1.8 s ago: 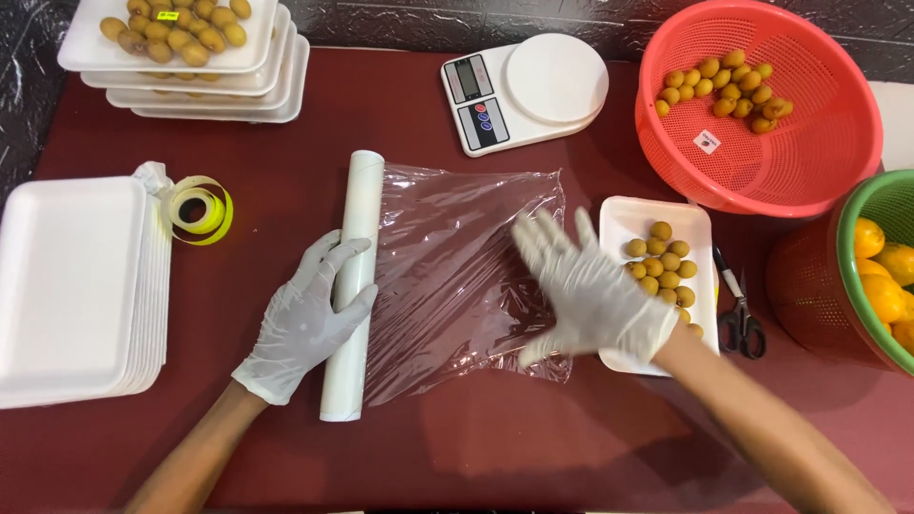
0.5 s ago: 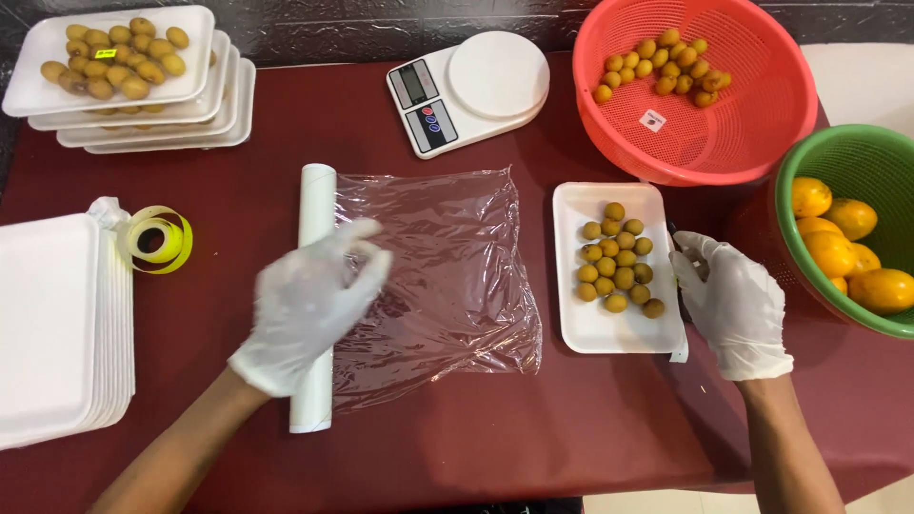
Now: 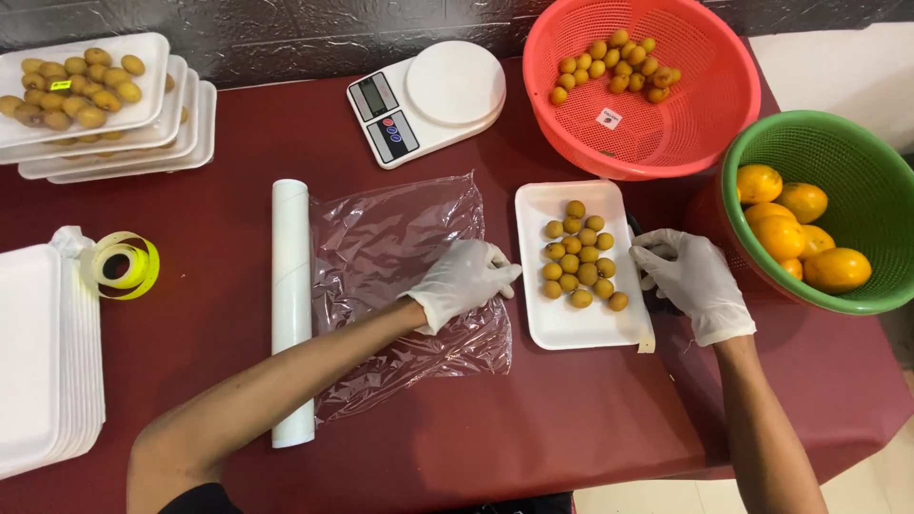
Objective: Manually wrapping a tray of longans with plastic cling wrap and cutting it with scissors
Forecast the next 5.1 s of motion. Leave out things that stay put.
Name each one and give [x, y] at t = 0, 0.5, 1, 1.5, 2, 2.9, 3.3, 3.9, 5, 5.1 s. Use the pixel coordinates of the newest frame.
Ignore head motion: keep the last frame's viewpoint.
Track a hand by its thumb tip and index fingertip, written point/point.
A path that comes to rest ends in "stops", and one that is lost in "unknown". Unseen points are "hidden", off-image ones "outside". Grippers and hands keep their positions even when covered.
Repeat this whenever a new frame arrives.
white foam tray of longans: [583, 264] [581, 264] [577, 264] [467, 272] [423, 279] stops
roll of cling wrap: [291, 311] [291, 311] [291, 311] [291, 311] [291, 311] [291, 311] [291, 311] [289, 314] [232, 321] [233, 317]
left hand: [515, 269]/[509, 288] [522, 259]/[513, 279] [513, 261]/[512, 278] [400, 276]/[402, 279] [355, 291]/[355, 290] [357, 290]/[358, 291] [359, 287]/[355, 288] [320, 282]/[278, 265] [267, 279]/[246, 271] [259, 275]/[240, 263]
right hand: [635, 253]/[631, 254] [631, 253]/[629, 265] [630, 253]/[627, 267] [524, 265]/[526, 265] [472, 269]/[471, 271] [476, 271]/[476, 273] [466, 250]/[475, 223] [384, 320]/[360, 256] stops

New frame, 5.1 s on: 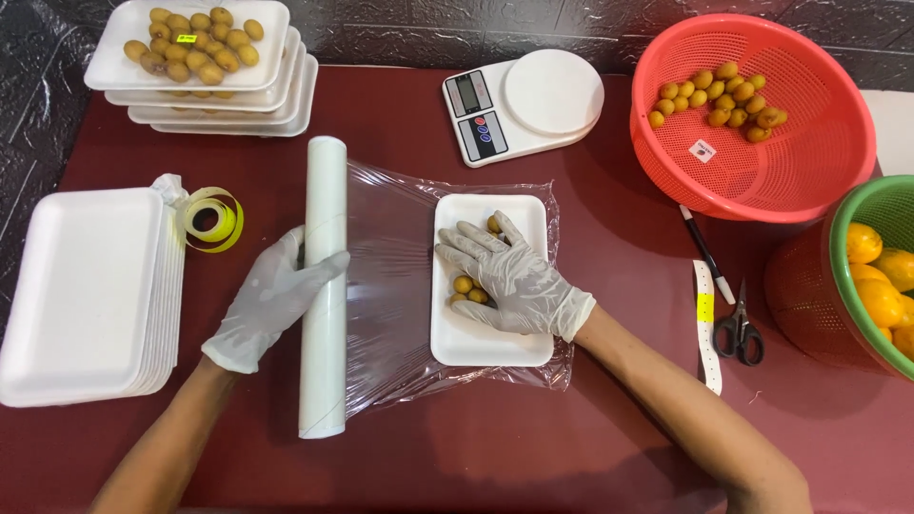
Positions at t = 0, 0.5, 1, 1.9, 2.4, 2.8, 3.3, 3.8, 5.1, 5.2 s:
roll of cling wrap: [324, 287] [309, 285] [307, 276] [481, 268] [523, 272] [535, 273] [553, 278] [574, 275] [619, 271] [621, 272]
left hand: [352, 251]/[328, 235] [359, 256]/[319, 235] [335, 232]/[311, 210] [515, 226]/[463, 199] [552, 235]/[507, 216] [510, 210]/[498, 208] [441, 247]/[433, 247] stops
right hand: [452, 310]/[439, 251] [453, 310]/[438, 251] [452, 312]/[439, 251] [501, 241]/[497, 200] [517, 229]/[516, 234] [507, 262]/[519, 240] [543, 262]/[544, 236] [536, 261]/[557, 234] [593, 244]/[636, 208] [606, 247]/[638, 207]

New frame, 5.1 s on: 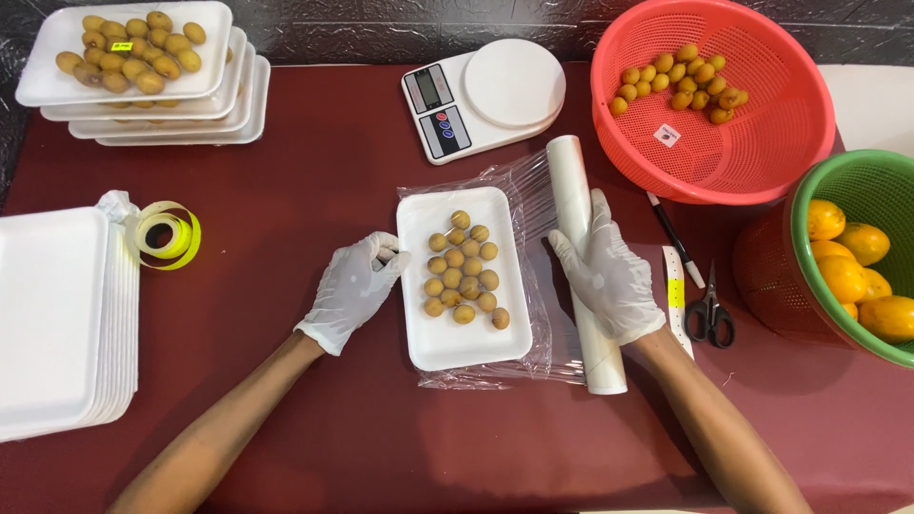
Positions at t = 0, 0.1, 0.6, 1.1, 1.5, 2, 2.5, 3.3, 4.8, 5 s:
left hand: [403, 255]/[400, 254] [403, 257]/[401, 254] [403, 254]/[400, 254] [401, 256]/[399, 254] [403, 255]/[400, 254] [402, 256]/[399, 254] [402, 255]/[397, 254] [403, 254]/[395, 252] [485, 184]/[482, 168] [481, 188]/[487, 186]
right hand: [559, 238]/[601, 199] [572, 240]/[602, 197] [573, 230]/[598, 180] [549, 245]/[526, 238] [554, 267]/[522, 264] [550, 250]/[524, 245] [530, 216]/[512, 205] [520, 203]/[535, 204] [518, 216]/[509, 195] [531, 218]/[506, 195]

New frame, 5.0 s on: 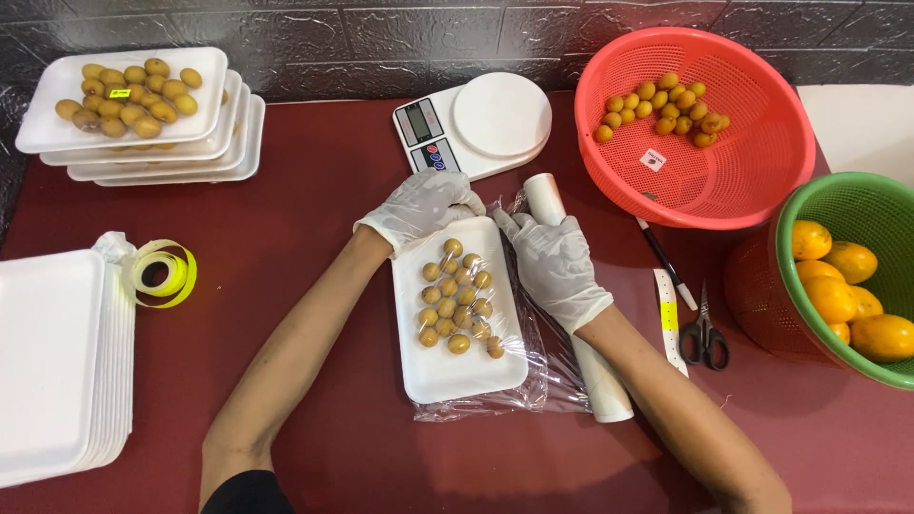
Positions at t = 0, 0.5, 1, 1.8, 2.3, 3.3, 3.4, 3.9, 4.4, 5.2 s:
left hand: [473, 216]/[479, 214] [476, 212]/[479, 199] [448, 209]/[471, 222] [420, 201]/[429, 201] [416, 218]/[430, 207] [402, 211]/[422, 200] [404, 211]/[421, 205] [432, 197]/[455, 205] [486, 209]/[502, 197] [417, 405]/[435, 395]
right hand: [523, 243]/[498, 221] [511, 240]/[499, 218] [493, 233]/[498, 219] [486, 211]/[522, 212] [495, 216]/[529, 205] [508, 223]/[527, 194] [510, 223]/[527, 193] [517, 225]/[523, 192] [521, 224]/[517, 193] [519, 229]/[499, 206]

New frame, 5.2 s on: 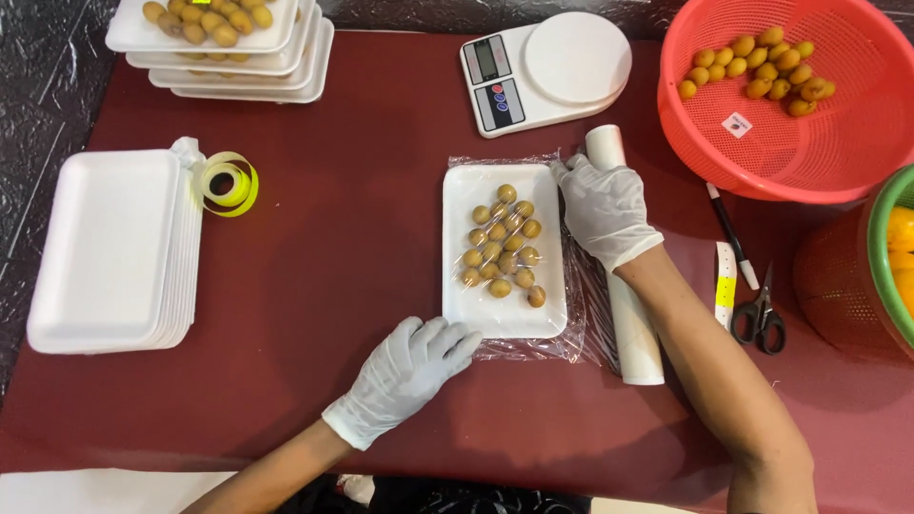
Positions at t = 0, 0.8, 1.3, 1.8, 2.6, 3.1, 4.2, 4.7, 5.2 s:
left hand: [455, 339]/[473, 333] [441, 341]/[468, 344] [483, 387]/[467, 350] [534, 418]/[552, 352] [535, 425]/[546, 361] [516, 427]/[512, 357] [559, 305]/[564, 278] [563, 305]/[571, 302] [562, 348]/[558, 331]
right hand: [575, 186]/[557, 160] [575, 183]/[560, 162] [578, 187]/[560, 164] [575, 183]/[558, 161] [577, 184]/[558, 166] [576, 185]/[558, 163] [554, 184]/[557, 163] [558, 190]/[551, 169] [562, 189]/[544, 168]

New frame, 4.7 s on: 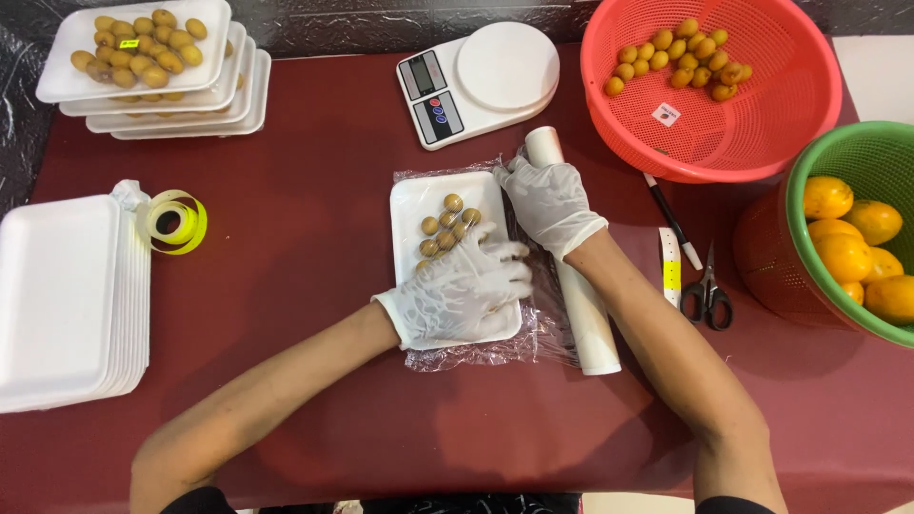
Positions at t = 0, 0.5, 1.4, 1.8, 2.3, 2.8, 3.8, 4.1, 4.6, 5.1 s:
left hand: [513, 307]/[523, 303] [520, 349]/[515, 333] [495, 228]/[509, 220] [493, 218]/[505, 203] [470, 199]/[504, 174] [432, 190]/[458, 133] [514, 416]/[530, 336] [539, 405]/[541, 316] [521, 414]/[523, 330] [457, 405]/[479, 346]
right hand: [505, 195]/[497, 176] [507, 194]/[489, 175] [540, 192]/[512, 168] [531, 194]/[514, 162] [529, 195]/[508, 166] [523, 190]/[504, 164] [535, 188]/[500, 167] [509, 186]/[511, 171] [535, 188]/[497, 170] [509, 219]/[499, 166]

